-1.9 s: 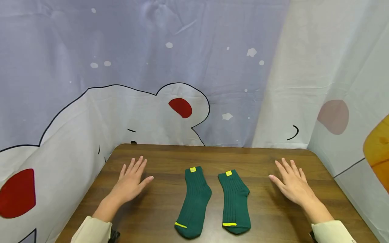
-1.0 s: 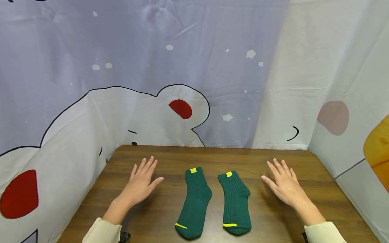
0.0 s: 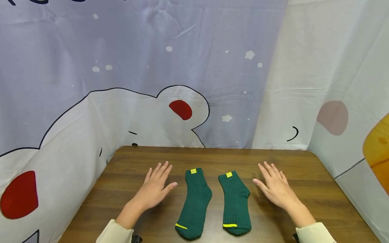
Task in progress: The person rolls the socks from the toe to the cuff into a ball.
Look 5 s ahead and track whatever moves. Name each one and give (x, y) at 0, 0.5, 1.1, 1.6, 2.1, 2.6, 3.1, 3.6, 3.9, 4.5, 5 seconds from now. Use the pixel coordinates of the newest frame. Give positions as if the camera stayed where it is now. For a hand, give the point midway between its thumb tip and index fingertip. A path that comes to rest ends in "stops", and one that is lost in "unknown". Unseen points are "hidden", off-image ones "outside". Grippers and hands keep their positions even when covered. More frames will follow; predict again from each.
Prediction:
left hand: (172, 173) (182, 177) (191, 180) (200, 183) (208, 189) (215, 196) (219, 201) (224, 207) (225, 209) (226, 210) (227, 217)
right hand: (253, 171) (248, 171) (243, 171) (239, 171) (236, 172) (233, 174) stops

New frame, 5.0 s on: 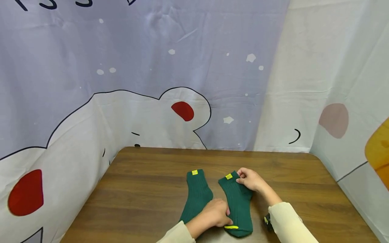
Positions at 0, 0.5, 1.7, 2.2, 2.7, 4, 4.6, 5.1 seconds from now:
green sock with yellow tag: (238, 204) (238, 200) (234, 198) (230, 196) (222, 196) (206, 196) (201, 195) (199, 195)
left hand: (227, 218) (225, 213) (218, 212) (215, 212) (207, 212) (193, 212) (187, 212) (184, 211)
right hand: (235, 178) (237, 173) (236, 169) (232, 168) (225, 168) (210, 167) (206, 167) (203, 168)

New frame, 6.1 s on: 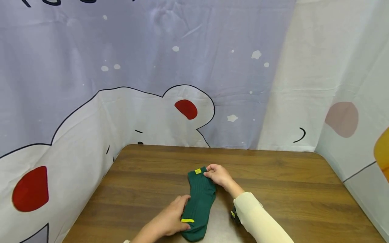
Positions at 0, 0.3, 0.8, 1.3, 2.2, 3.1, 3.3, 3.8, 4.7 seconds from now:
left hand: (189, 211) (192, 225) (190, 234) (189, 235) (189, 232) (187, 228) (186, 226) (188, 224) (187, 230)
right hand: (202, 172) (202, 173) (205, 174) (205, 182) (194, 232) (194, 230) (195, 228) (198, 226) (195, 232)

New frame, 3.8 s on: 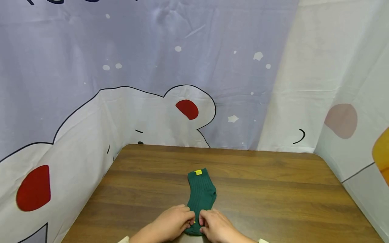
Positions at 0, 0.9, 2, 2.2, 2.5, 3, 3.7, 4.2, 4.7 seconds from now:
left hand: (189, 224) (188, 229) (189, 217) (190, 216) (191, 218) (190, 222) (190, 219) (193, 213) (192, 212)
right hand: (198, 226) (196, 231) (198, 220) (199, 219) (199, 219) (196, 223) (197, 224) (199, 219) (201, 215)

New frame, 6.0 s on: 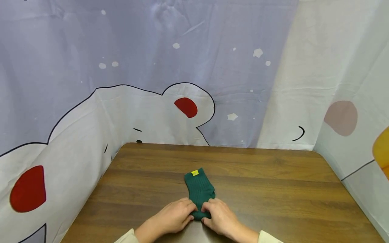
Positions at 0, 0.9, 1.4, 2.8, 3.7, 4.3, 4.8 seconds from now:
left hand: (193, 213) (194, 205) (192, 210) (193, 206) stops
right hand: (200, 216) (199, 210) (200, 211) (200, 207) (200, 207) (201, 206) (202, 209)

